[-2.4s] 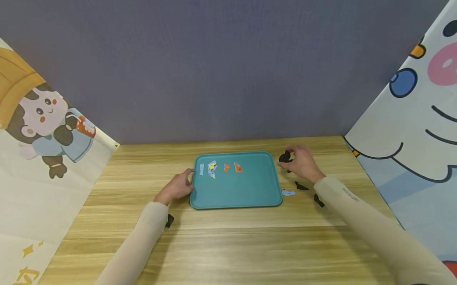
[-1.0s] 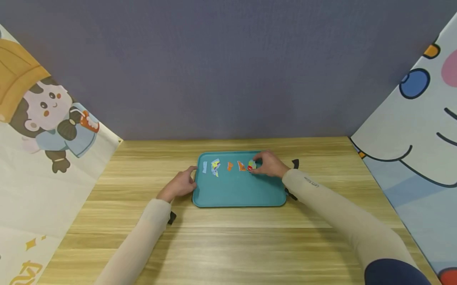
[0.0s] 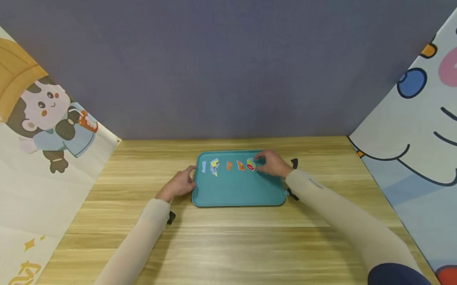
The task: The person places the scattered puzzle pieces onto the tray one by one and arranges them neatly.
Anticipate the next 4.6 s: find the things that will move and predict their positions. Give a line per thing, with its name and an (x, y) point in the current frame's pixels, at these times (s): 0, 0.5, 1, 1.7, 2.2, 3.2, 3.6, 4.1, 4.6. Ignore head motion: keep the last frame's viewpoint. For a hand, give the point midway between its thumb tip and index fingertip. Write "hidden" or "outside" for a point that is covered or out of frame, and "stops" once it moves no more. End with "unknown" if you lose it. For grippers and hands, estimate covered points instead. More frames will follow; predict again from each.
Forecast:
long curved blue puzzle piece with black back: (294, 164) (294, 164) (294, 164) (296, 167) (298, 166) (296, 164) (296, 163) (294, 159) (285, 156)
right hand: (257, 165) (272, 164) (290, 164) (298, 168) (302, 166) (295, 166) (294, 166) (293, 159) (283, 157)

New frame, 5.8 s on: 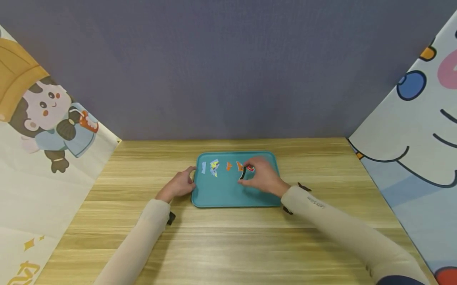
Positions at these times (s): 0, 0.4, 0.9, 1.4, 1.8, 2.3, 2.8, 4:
long curved blue puzzle piece with black back: (243, 173) (226, 184) (223, 193) (223, 193) (221, 191) stops
right hand: (243, 176) (226, 186) (223, 189) (224, 192) (222, 193) (224, 193) (221, 189) (224, 188)

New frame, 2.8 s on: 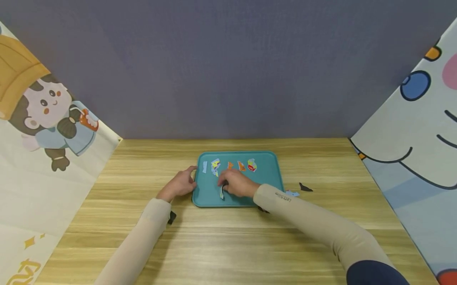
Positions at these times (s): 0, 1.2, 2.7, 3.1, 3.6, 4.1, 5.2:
short light blue puzzle piece: (293, 193) (293, 193) (293, 193) (293, 193) (293, 193) (294, 193) (297, 175)
right hand: (222, 189) (225, 187) (282, 177) (295, 181) (299, 195) (294, 196) (296, 178)

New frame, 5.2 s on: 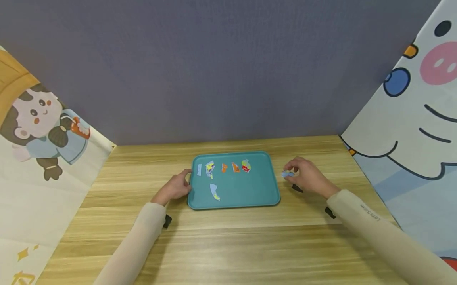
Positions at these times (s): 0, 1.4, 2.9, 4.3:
short light blue puzzle piece: (288, 173) (236, 185) (230, 193) (230, 193)
right hand: (288, 176) (236, 189) (257, 183) (297, 191)

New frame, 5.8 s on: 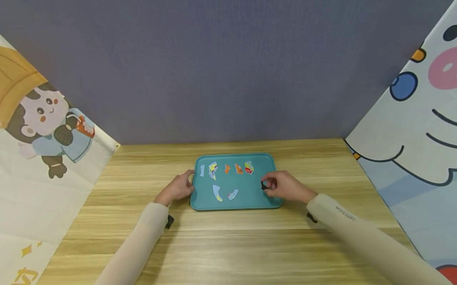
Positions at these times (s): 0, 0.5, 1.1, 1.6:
small pointed puzzle piece with black back: (265, 186) (249, 190) (247, 189) (250, 185)
right hand: (267, 188) (252, 193) (250, 193) (253, 189)

